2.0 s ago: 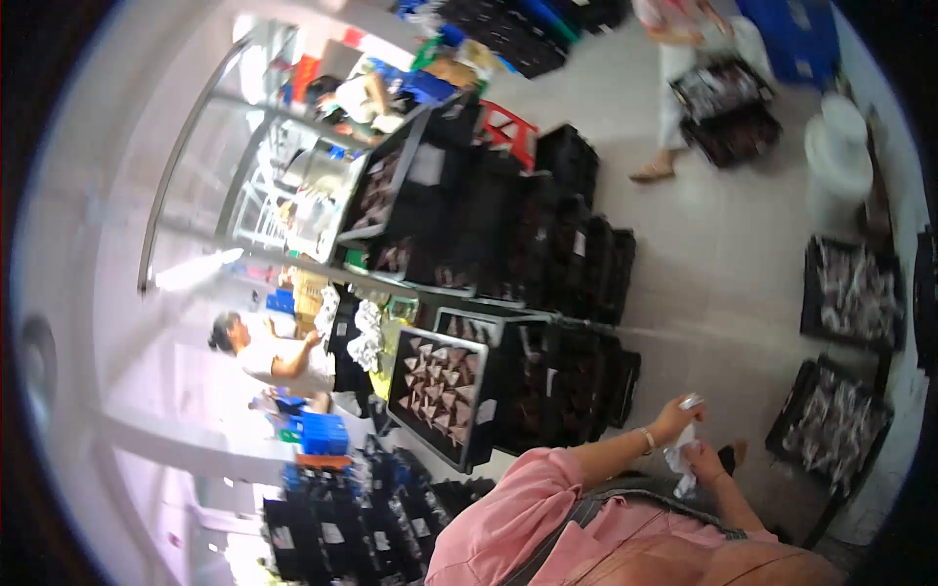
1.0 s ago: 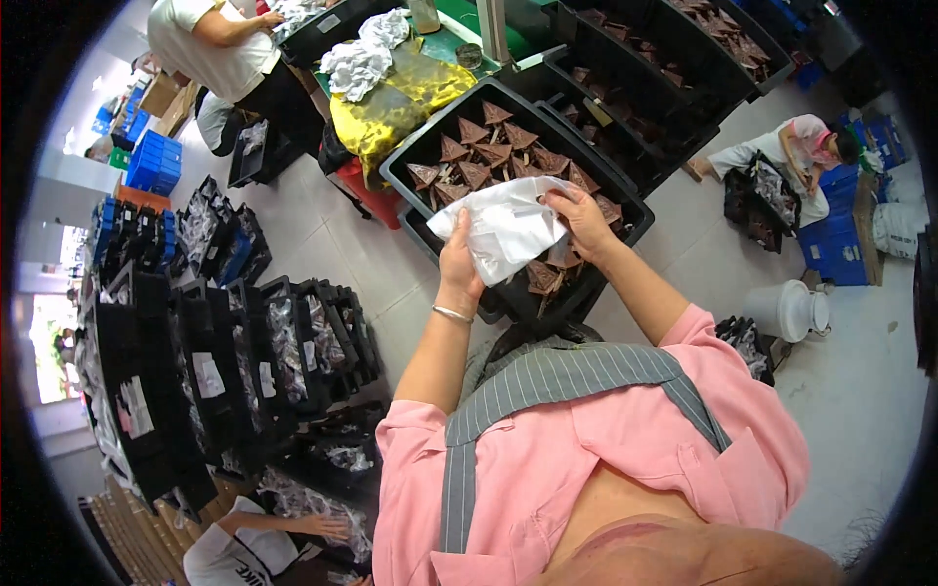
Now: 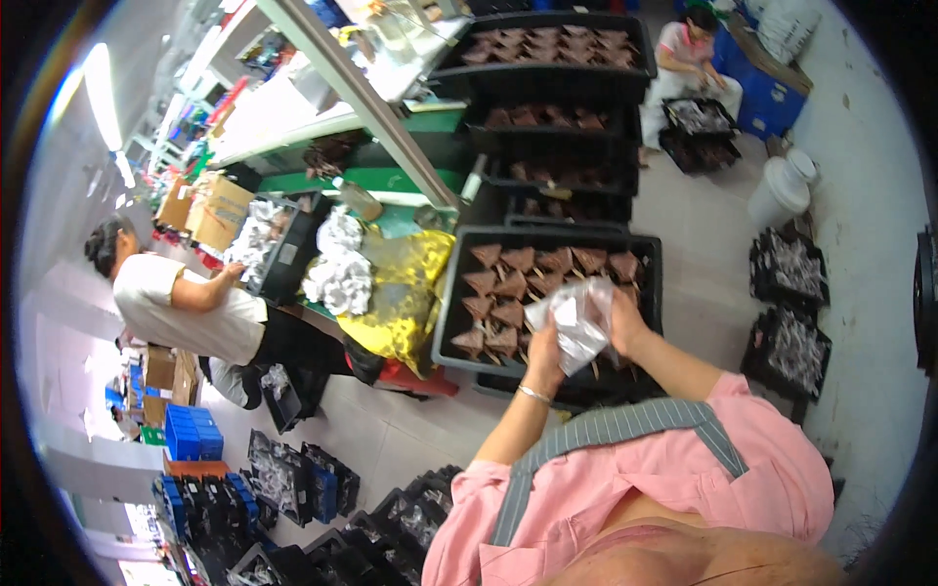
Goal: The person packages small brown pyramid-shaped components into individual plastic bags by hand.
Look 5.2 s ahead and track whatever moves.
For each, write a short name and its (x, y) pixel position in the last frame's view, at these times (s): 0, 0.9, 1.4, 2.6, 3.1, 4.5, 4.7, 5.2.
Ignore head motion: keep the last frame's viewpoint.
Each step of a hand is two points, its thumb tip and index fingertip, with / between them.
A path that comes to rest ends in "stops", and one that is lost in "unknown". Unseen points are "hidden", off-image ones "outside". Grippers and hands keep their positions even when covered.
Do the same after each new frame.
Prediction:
bunch of clear plastic bags: (575, 321) (587, 361) (583, 357) (588, 398) (588, 399) hidden (579, 391) (516, 376)
clear plastic bag: hidden (561, 301) (584, 319) (604, 342) hidden (582, 328) (585, 334) (569, 333)
brown pyramid component: (624, 265) (624, 265) (624, 265) (624, 265) (624, 265) (597, 336) (590, 334) (572, 339)
left hand: (551, 308)/(563, 297) (577, 314)/(574, 310) (554, 328)/(553, 322) (578, 357)/(575, 361) (582, 375)/(577, 364) (578, 355)/(578, 349) (563, 352)/(562, 348) (527, 326)/(524, 311)
right hand: (597, 289)/(588, 287) (582, 289)/(575, 293) (603, 357)/(575, 340) (627, 323)/(610, 338) (588, 367)/(597, 368) (586, 318)/(585, 329) (593, 311)/(586, 318) (624, 330)/(622, 321)

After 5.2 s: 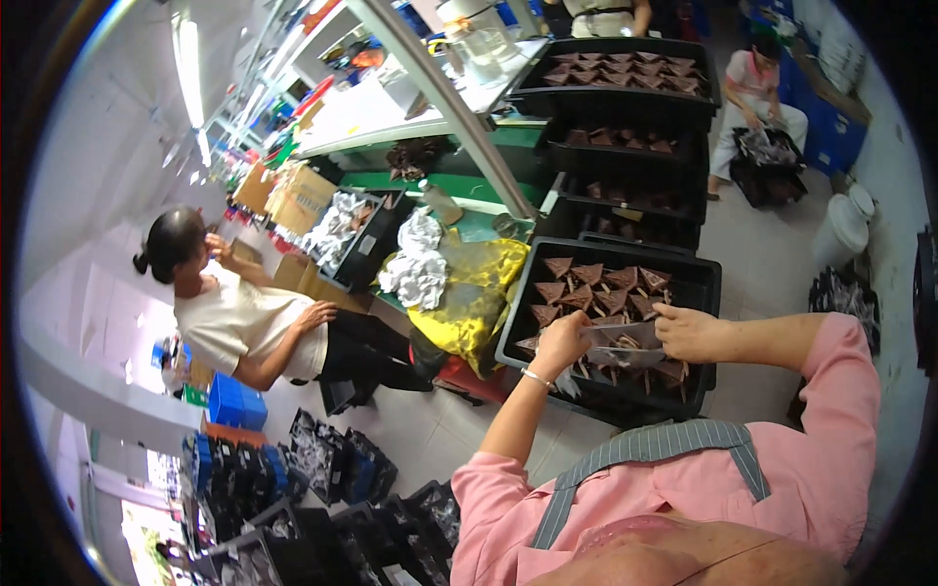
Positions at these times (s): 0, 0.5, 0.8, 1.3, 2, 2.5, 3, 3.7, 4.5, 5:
bunch of clear plastic bags: (569, 381) hidden hidden hidden hidden (642, 386) (645, 395) (624, 383) (635, 354) (615, 346)
clear plastic bag: (623, 343) (627, 342) (643, 340) (647, 355) (663, 357) (651, 350) (645, 358) (642, 350) (684, 275) (690, 278)
brown pyramid component: (624, 347) hidden hidden hidden hidden hidden hidden (658, 337) (691, 279) (696, 279)
left hand: (585, 334)/(583, 320) (617, 327)/(613, 322) (637, 335)/(635, 331) (644, 359)/(645, 342) (663, 368)/(655, 330) (643, 351)/(648, 355) (629, 338)/(636, 345) (604, 336)/(610, 348) (590, 307)/(609, 305) (573, 324)/(598, 309)
right hand: (674, 343)/(673, 335) (642, 356)/(637, 352) (642, 349)/(632, 333) (642, 352)/(636, 360) (662, 353)/(656, 360) (654, 353)/(655, 349) (657, 353)/(661, 349) (650, 366)/(650, 353) (691, 276)/(690, 282) (623, 352)/(629, 341)

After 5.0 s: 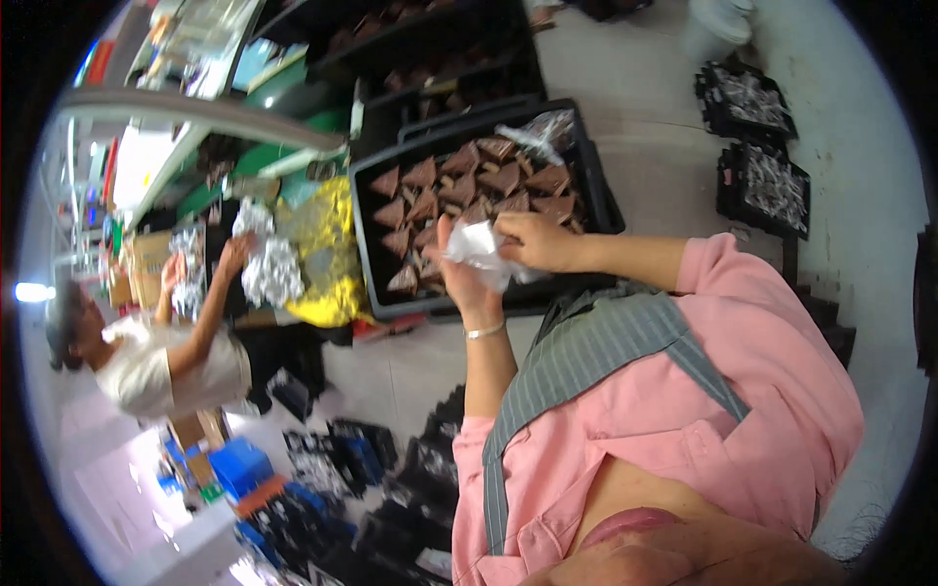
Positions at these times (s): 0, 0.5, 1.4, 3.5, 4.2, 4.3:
bunch of clear plastic bags: (485, 251) (506, 238) (490, 265) (535, 296) (496, 315) (497, 312)
clear plastic bag: hidden hidden (500, 181) (501, 238) (508, 259) (509, 254)
left hand: (426, 251)/(448, 217) (477, 248)/(477, 231) (476, 276)/(463, 259) (506, 266)/(498, 268) (481, 294)/(474, 298) (479, 294)/(472, 299)
right hand: (497, 256)/(499, 238) (527, 214)/(536, 223) (541, 178)/(536, 183) (501, 241)/(496, 246) (553, 212)/(554, 201) (561, 192)/(561, 180)

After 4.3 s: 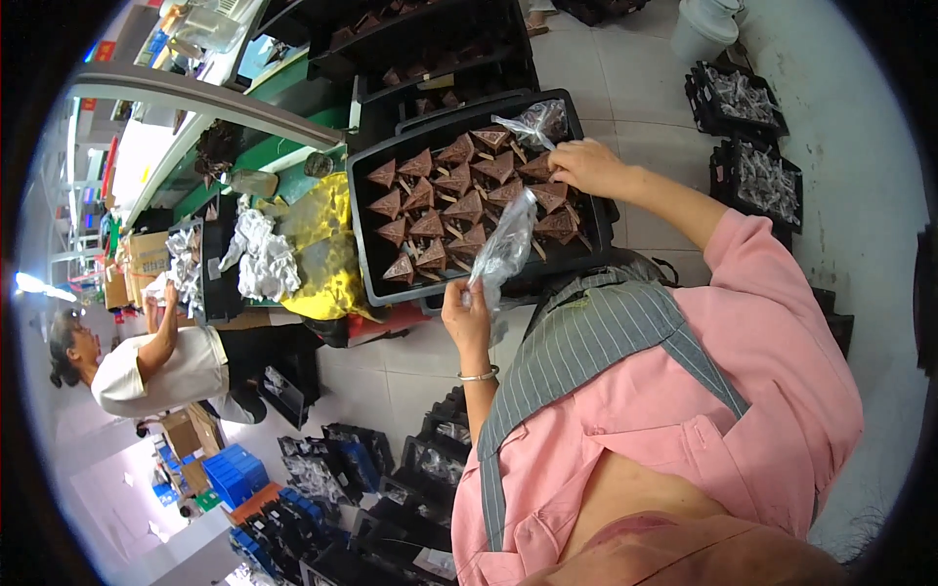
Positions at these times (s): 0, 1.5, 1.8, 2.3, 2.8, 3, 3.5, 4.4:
bunch of clear plastic bags: (494, 297) hidden hidden hidden (473, 271) (483, 268) (519, 279) (535, 271)
clear plastic bag: (506, 240) (481, 229) (480, 231) (485, 238) (487, 195) (507, 184) (546, 210) (502, 233)
brown pyramid component: (541, 167) hidden hidden hidden hidden hidden (514, 233) (504, 224)
left hand: (477, 280)/(470, 285) (513, 263)/(507, 246) (533, 262)/(499, 235) (513, 269)/(514, 253) (443, 235)/(455, 230) (463, 230)/(483, 232) (482, 236)/(495, 229) (514, 237)/(499, 225)
right hand: (556, 178)/(556, 168) (484, 208)/(481, 213) (496, 229)/(491, 213) (486, 211)/(485, 208) (521, 187)/(523, 187) (535, 156)/(524, 156) (581, 162)/(563, 170) (523, 231)/(496, 206)

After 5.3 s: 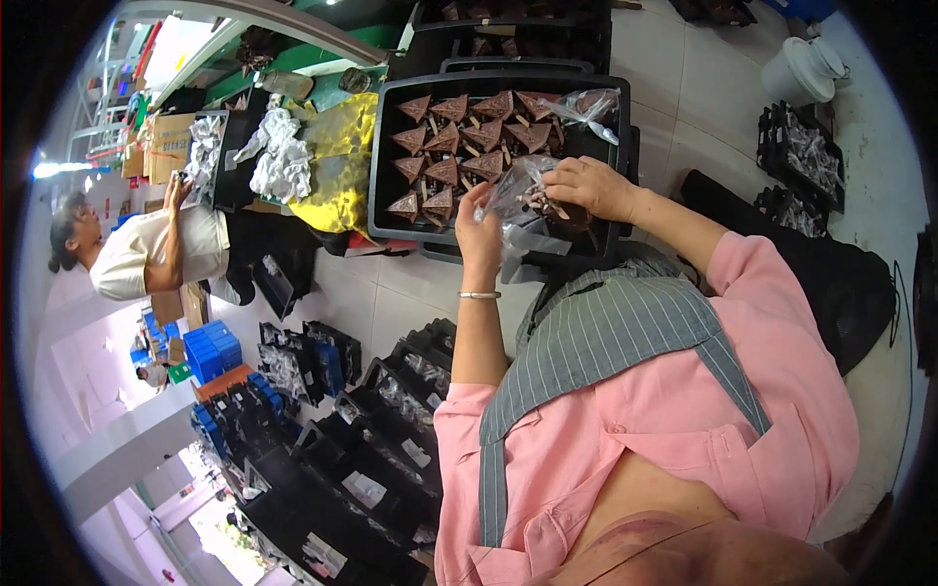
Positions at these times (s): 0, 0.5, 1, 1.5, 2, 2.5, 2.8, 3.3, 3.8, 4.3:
bunch of clear plastic bags: (522, 249) (505, 246) (522, 201) (536, 224) (557, 262) (570, 261) (576, 261) (565, 266) (551, 259) (542, 226)
clear plastic bag: (520, 190) (518, 146) (542, 141) (531, 207) (553, 229) (561, 225) (562, 218) (568, 226) (559, 217) (574, 139)
brown pyramid component: (542, 198) hidden hidden hidden hidden hidden hidden (581, 232) (581, 186) (580, 146)
left hand: (492, 213)/(488, 187) (485, 190)/(479, 186) (506, 129)/(495, 129) (465, 178)/(459, 177) (562, 231)/(558, 214) (556, 228)/(547, 221) (590, 233)/(557, 185) (567, 200)/(580, 206) (527, 215)/(526, 220) (479, 197)/(500, 191)
right hand: (567, 194)/(553, 190) (564, 168)/(550, 165) (603, 118)/(602, 119) (601, 184)/(598, 184) (549, 214)/(535, 206) (551, 194)/(562, 210) (576, 209)/(584, 219) (576, 207)/(577, 204) (594, 195)/(590, 204) (578, 149)/(581, 136)

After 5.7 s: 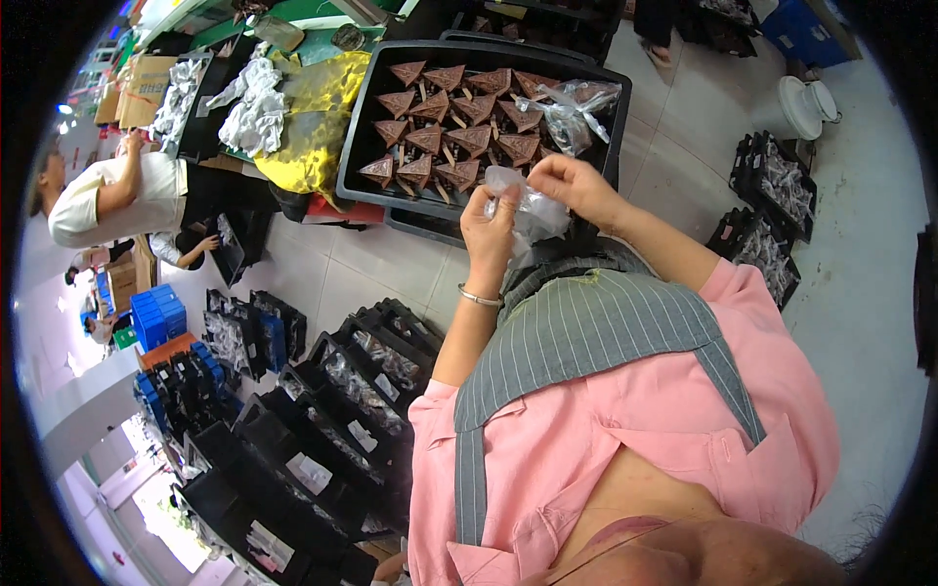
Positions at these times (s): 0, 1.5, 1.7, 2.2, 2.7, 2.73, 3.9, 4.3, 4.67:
bunch of clear plastic bags: (531, 220) (470, 285) (516, 247) (500, 253) (494, 258) (494, 262) (535, 258) (546, 259) (506, 276)
clear plastic bag: hidden (584, 183) (575, 220) (532, 205) (504, 214) (502, 213) (583, 191) (558, 195) (553, 203)
left hand: (515, 189)/(512, 194) (466, 236)/(452, 260) (527, 199)/(507, 175) (469, 199)/(478, 205) (454, 213)/(460, 210) (451, 216)/(456, 210) (519, 216)/(516, 214) (544, 221)/(542, 212) (476, 234)/(475, 234)
right hand: (532, 181)/(531, 182) (580, 120)/(567, 126) (521, 198)/(522, 200) (552, 222)/(528, 202) (535, 198)/(531, 202) (535, 193)/(532, 200) (573, 189)/(561, 190) (553, 205)/(545, 204) (598, 155)/(593, 171)

